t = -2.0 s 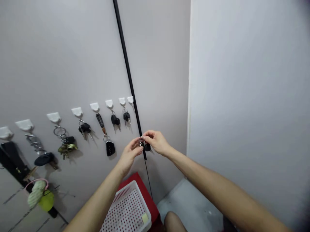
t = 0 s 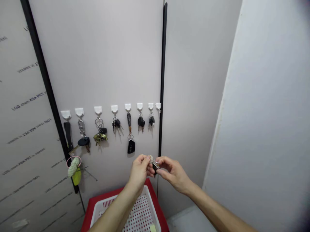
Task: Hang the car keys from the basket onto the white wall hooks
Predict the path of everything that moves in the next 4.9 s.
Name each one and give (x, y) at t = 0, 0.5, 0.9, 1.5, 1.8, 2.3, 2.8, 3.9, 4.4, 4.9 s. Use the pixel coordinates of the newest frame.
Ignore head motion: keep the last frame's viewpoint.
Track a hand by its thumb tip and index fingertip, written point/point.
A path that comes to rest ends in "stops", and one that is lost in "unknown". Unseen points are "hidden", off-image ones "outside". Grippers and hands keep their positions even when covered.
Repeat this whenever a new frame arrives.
black strap keychain with green charms: (73, 160) (73, 160) (73, 160) (73, 160) (73, 160) (73, 160) (67, 130) (95, 206) (110, 211) (110, 211)
black key with silver clip: (83, 138) (83, 138) (83, 138) (83, 138) (83, 138) (83, 138) (79, 138) (100, 168) (125, 219) (125, 219)
key bunch with gold charm: (100, 133) (100, 133) (100, 133) (100, 133) (100, 133) (100, 133) (100, 133) (121, 167) (133, 203) (133, 203)
bunch of splayed black-headed keys: (116, 124) (116, 124) (116, 124) (116, 124) (116, 124) (116, 124) (116, 124) (116, 124) (116, 123) (113, 110)
black car fob with leather strap: (131, 140) (131, 140) (131, 140) (131, 140) (131, 140) (131, 140) (131, 140) (131, 140) (131, 138) (138, 138)
black car keys on metal ring: (155, 166) (161, 173) (161, 130) (159, 120) stops
left hand: (152, 156)/(151, 162) (155, 158)/(153, 162) (159, 139)/(161, 129) (155, 140)/(155, 130) (129, 171)/(128, 161) (87, 143)/(67, 119) (83, 142)/(57, 135) (106, 179)/(106, 165) (115, 129)/(111, 124) (104, 104)/(107, 111)
right hand: (158, 170)/(158, 169) (160, 163)/(157, 163) (163, 124)/(161, 123) (166, 116)/(163, 115) (133, 168)/(130, 161) (91, 141)/(106, 112) (93, 136)/(98, 126) (108, 162)/(106, 167) (128, 128)/(130, 124) (124, 118)/(125, 123)

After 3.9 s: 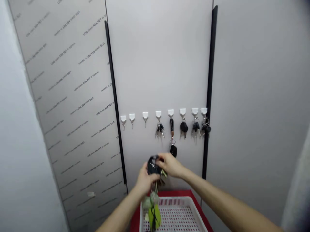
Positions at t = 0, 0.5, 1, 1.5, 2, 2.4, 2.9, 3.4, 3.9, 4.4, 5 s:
black strap keychain with green charms: (153, 201) (164, 213) stops
black key with silver clip: (153, 168) (182, 226) (182, 226) hidden hidden hidden hidden hidden hidden hidden hidden
key bunch with gold charm: (162, 171) (177, 214) stops
bunch of splayed black-headed keys: (160, 128) (160, 128) (160, 116) (169, 123) hidden hidden hidden hidden hidden hidden hidden
black car fob with leather strap: (173, 144) (174, 144) (185, 145) (177, 204) (164, 209) stops
pair of large black-headed keys: (184, 128) (184, 128) (184, 128) (184, 128) (184, 128) (184, 121) (188, 114) (199, 101) (190, 188) hidden hidden
bunch of small black-headed keys: (196, 127) (196, 127) (196, 127) (196, 127) (196, 127) (198, 121) (178, 180) hidden hidden hidden hidden
black car keys on metal ring: (206, 128) (206, 128) (206, 128) (206, 128) (206, 128) (206, 128) (206, 128) (204, 127) (211, 123) hidden hidden
left hand: (159, 178)/(156, 166) (162, 133)/(157, 129) (156, 112)/(157, 117) (168, 118)/(162, 124) (185, 158)/(182, 154) (188, 122)/(187, 123) (189, 110)/(187, 114) (195, 100)/(196, 103) (190, 181)/(188, 188) (167, 196)/(167, 198) (154, 151)/(159, 170)
right hand: (159, 164)/(157, 167) (175, 134)/(175, 130) (175, 124)/(173, 129) (175, 184)/(173, 187) (198, 130)/(200, 124) (209, 117)/(203, 116) (186, 173)/(179, 175) (205, 129)/(205, 128) (209, 114)/(205, 116) (179, 192)/(177, 195) (173, 147)/(175, 167)

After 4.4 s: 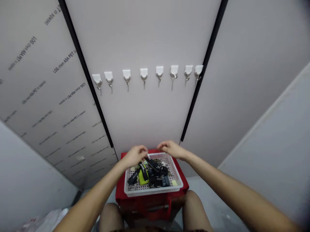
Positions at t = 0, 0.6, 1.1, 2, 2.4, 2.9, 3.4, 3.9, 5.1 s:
black strap keychain with green charms: (143, 173) (143, 173) (142, 173) (143, 160) (139, 162) (138, 161) (118, 140) (106, 120) (108, 121)
left hand: (148, 153)/(149, 155) (135, 114)/(139, 133) (135, 162)/(138, 158) (140, 157)/(139, 151) (136, 154)/(132, 152) (138, 152)/(140, 153) (115, 124)/(117, 127) (100, 104)/(101, 110) (140, 170)/(142, 162)
right hand: (159, 149)/(158, 151) (157, 109)/(157, 129) (140, 167)/(145, 167) (144, 160)/(145, 158) (144, 162)/(141, 153) (138, 145)/(138, 150) (107, 114)/(109, 121) (87, 86)/(86, 94) (146, 168)/(146, 167)

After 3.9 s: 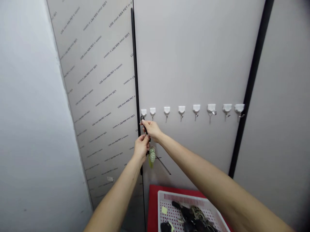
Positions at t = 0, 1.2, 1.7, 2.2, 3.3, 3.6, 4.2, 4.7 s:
black car fob with leather strap: (181, 208) (182, 209) (185, 193) (177, 175) (156, 145) stops
left hand: (150, 134)/(148, 138) (178, 215)/(177, 204) (181, 190)/(182, 186) (176, 171)/(177, 169) (158, 163)/(159, 158) outside/(185, 221) outside (184, 226)/(189, 217)
right hand: (142, 120)/(141, 125) (184, 215)/(184, 214) (187, 201)/(183, 198) (174, 156)/(174, 162) (169, 169)/(165, 168) outside/(188, 221) (202, 219)/(199, 213) (201, 207)/(194, 201)

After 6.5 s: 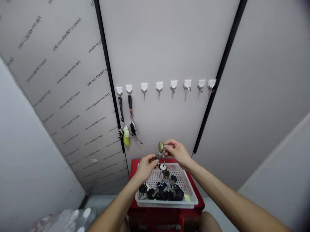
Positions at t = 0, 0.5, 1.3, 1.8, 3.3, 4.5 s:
key bunch with gold charm: (163, 158) (150, 156) (142, 102) (144, 110) stops
left hand: (159, 161)/(161, 160) (149, 148)/(148, 150) (136, 103)/(137, 99) (141, 128)/(142, 123) (160, 111)/(161, 113) (170, 193)/(170, 188)
right hand: (164, 147)/(165, 146) (150, 153)/(146, 150) (145, 92)/(145, 93) (156, 121)/(152, 117) (161, 98)/(159, 99) (176, 185)/(172, 184)

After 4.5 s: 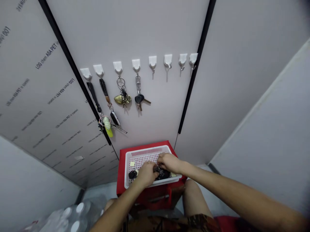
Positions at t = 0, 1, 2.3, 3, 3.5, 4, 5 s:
bunch of splayed black-headed keys: hidden hidden (154, 172) (161, 136) (173, 74) (169, 79) (169, 79)
pair of large black-headed keys: hidden hidden hidden hidden hidden (147, 175) (153, 161)
bunch of small black-headed keys: (160, 170) (153, 108) (153, 83) stops
left hand: (157, 173)/(158, 169) (155, 110)/(152, 105) (152, 174)/(152, 170) (161, 131)/(163, 133) (172, 83)/(173, 73) (157, 113)/(158, 105) (148, 166)/(149, 155)
right hand: (163, 166)/(159, 166) (158, 98)/(158, 98) (160, 176)/(157, 173) (165, 131)/(165, 135) (178, 62)/(175, 68) (179, 75)/(176, 73) (155, 156)/(152, 155)

